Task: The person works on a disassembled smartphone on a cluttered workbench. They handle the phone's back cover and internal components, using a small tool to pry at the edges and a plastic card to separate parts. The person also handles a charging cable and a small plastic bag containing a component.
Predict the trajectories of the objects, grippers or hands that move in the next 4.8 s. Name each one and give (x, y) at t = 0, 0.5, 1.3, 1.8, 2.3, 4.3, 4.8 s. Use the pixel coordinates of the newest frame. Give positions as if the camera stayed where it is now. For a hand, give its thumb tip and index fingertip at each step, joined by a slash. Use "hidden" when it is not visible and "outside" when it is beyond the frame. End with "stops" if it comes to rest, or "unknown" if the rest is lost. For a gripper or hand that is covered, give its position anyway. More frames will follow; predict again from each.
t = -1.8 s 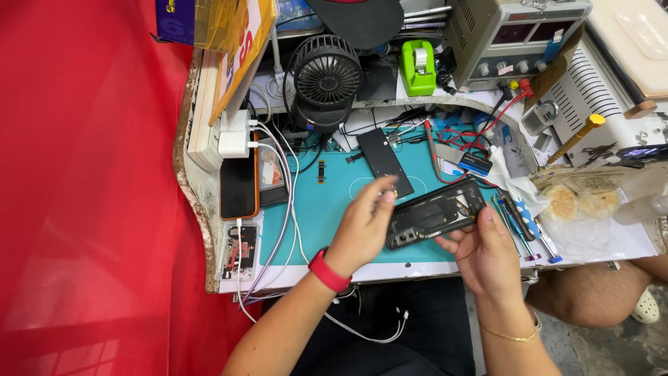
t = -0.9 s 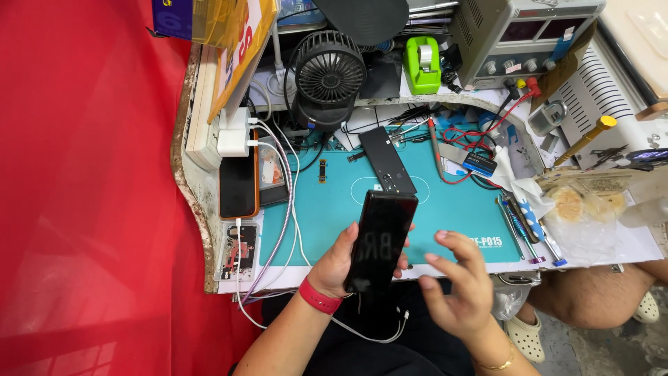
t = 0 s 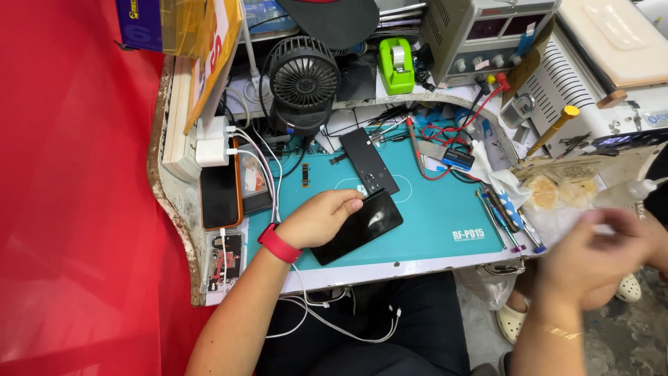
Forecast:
metal pry blade with blue-black handle: (447, 156) (447, 156) (447, 156) (447, 156) (447, 156) (447, 156) (436, 198)
small needle-tip squeeze bottle: (626, 193) (624, 191) (437, 201) (427, 199) (424, 198) (580, 199) hidden
left hand: (360, 201)/(358, 215) (383, 252)/(366, 205) (372, 255)/(377, 216) (372, 254)/(376, 216) (372, 254)/(376, 215) (390, 247)/(374, 206) (386, 247)/(374, 202)
right hand: (599, 215)/(616, 214) (602, 189)/(631, 192) (439, 203)/(424, 194) (431, 199)/(414, 194) (431, 197)/(414, 193) (515, 187)/(517, 178) (457, 164)/(453, 158)

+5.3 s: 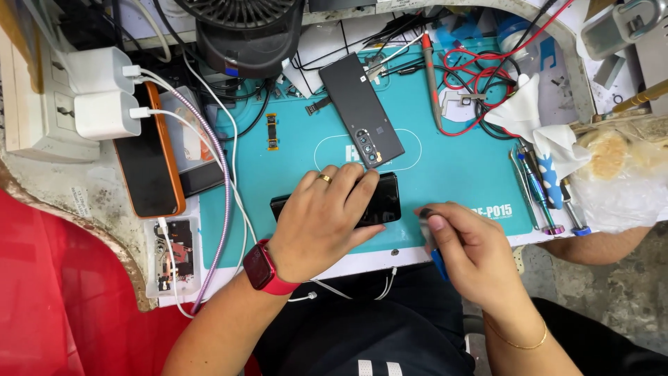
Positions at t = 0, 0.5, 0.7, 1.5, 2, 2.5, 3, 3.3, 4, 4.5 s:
black foldable smartphone: (336, 207) (337, 208) (337, 211) (336, 210) (337, 212) (339, 197) (346, 197) (349, 198) (350, 197) (357, 201)
metal pry blade with blue-black handle: (433, 245) (421, 226) (419, 228) (422, 239) (425, 245) (422, 249) (393, 230) (393, 234) (393, 234) (397, 243)
left hand: (383, 229)/(371, 173) (383, 225)/(375, 176) (383, 223)/(374, 180) (381, 224)/(371, 182) (387, 227)/(373, 182) (389, 215)/(352, 155) (363, 196)/(332, 159) (366, 199)/(331, 162) (367, 201)/(327, 160) (371, 205)/(331, 164)
right hand: (431, 218)/(419, 220) (415, 220)/(414, 224) (413, 223)/(414, 224) (413, 220)/(412, 225) (415, 221)/(416, 231) (417, 227)/(415, 224) (397, 208)/(402, 217) (394, 205)/(400, 216) (393, 205)/(396, 217) (397, 207)/(394, 224)

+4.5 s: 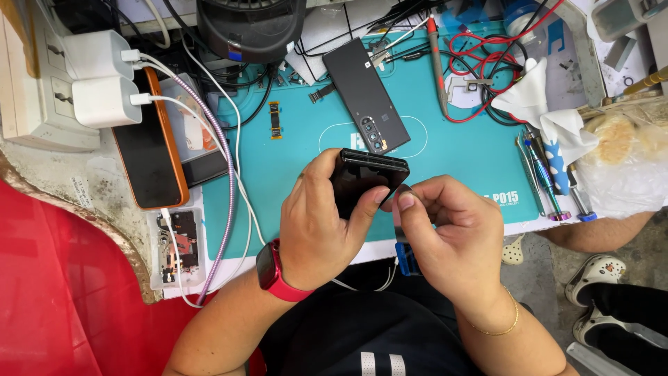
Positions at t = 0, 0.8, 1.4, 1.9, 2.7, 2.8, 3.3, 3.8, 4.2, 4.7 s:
black foldable smartphone: (364, 188) (361, 187) (354, 189) (364, 205) outside outside hidden hidden hidden hidden
black phone back cover: (366, 96) (366, 96) (366, 96) (366, 96) (366, 96) (366, 96) (366, 96) (366, 96) (360, 100) (358, 126)
metal pry blade with blue-black handle: (404, 231) (403, 232) (442, 215) (474, 192) (467, 172) stops
left hand: (379, 193)/(338, 151) (377, 191)/(334, 150) (401, 210)/(341, 145) (388, 197)/(368, 175) (378, 312)/(367, 178) (370, 321)/(363, 196) (301, 343)/(282, 296) (208, 322)/(186, 297) (180, 314)/(156, 294) (187, 201)/(125, 178)
right hand: (405, 194)/(402, 211) (402, 190)/(396, 210) (444, 187)/(439, 195) (455, 175)/(451, 166) outside outside unknown

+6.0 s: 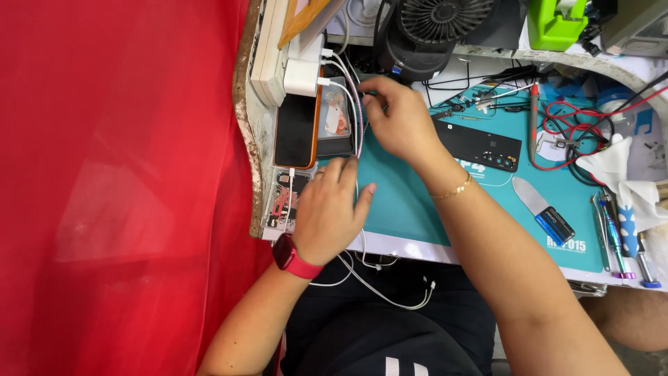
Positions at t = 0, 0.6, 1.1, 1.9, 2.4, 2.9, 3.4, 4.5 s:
small clear plastic bag with pale strip: (332, 120) (332, 120) (329, 126) (327, 128) (328, 127) (346, 106) (409, 123) (476, 215)
left hand: (372, 186)/(357, 162) (364, 178)/(335, 143) (365, 176)/(333, 137) (367, 174)/(333, 136) (366, 175)/(335, 137) (365, 176)/(334, 138) (371, 173)/(347, 141) (480, 201)/(476, 205)
right hand: (369, 98)/(358, 90) (336, 119)/(332, 93) (333, 119)/(343, 100) (333, 128)/(335, 114) (334, 134)/(338, 116) (360, 107)/(360, 102) (417, 127)/(423, 121) (483, 220)/(483, 208)

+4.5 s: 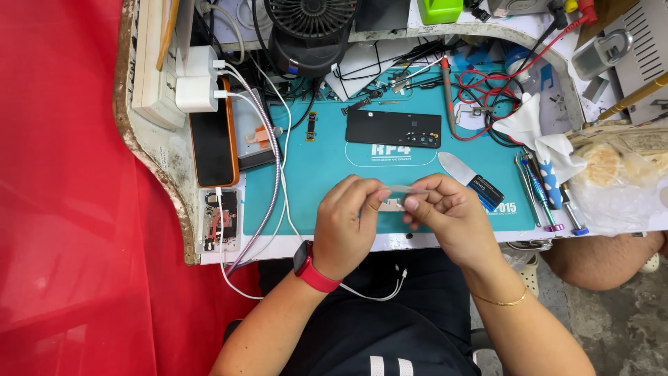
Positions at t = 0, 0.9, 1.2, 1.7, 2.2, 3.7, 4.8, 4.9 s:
small clear plastic bag with pale strip: (397, 200) (387, 212) (389, 213) (395, 214) (398, 214) (474, 151) stops
left hand: (387, 187)/(385, 192) (375, 196)/(376, 204) (377, 201)/(377, 206) (386, 199)/(386, 206) (385, 202)/(385, 210) (239, 156)/(248, 137) (268, 148)/(265, 152) (268, 146)/(264, 149)
right hand: (408, 203)/(408, 191) (403, 215)/(400, 217) (409, 219)/(400, 221) (418, 201)/(414, 225) (417, 206)/(409, 216) (487, 153)/(486, 144) (487, 164)/(483, 165) (484, 166)/(479, 165)

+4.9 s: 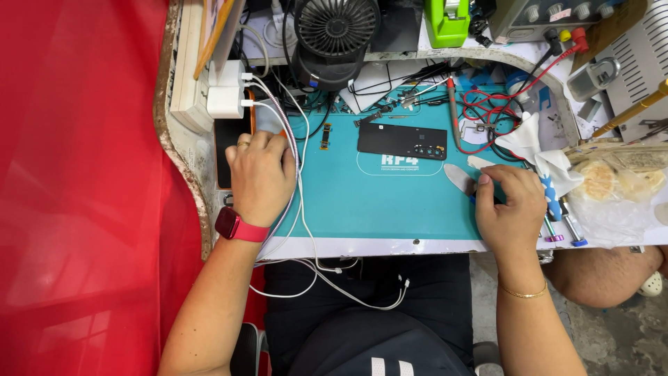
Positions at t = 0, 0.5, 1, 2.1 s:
metal pry blade with blue-black handle: (470, 187) (470, 187) (467, 196) (458, 204)
left hand: (286, 152)/(282, 155) (274, 146)/(278, 146) (317, 183)/(324, 189) (405, 148)/(409, 122)
right hand: (487, 176)/(482, 176) (486, 177)/(481, 178) (469, 203)/(485, 197) (501, 177)/(495, 171)

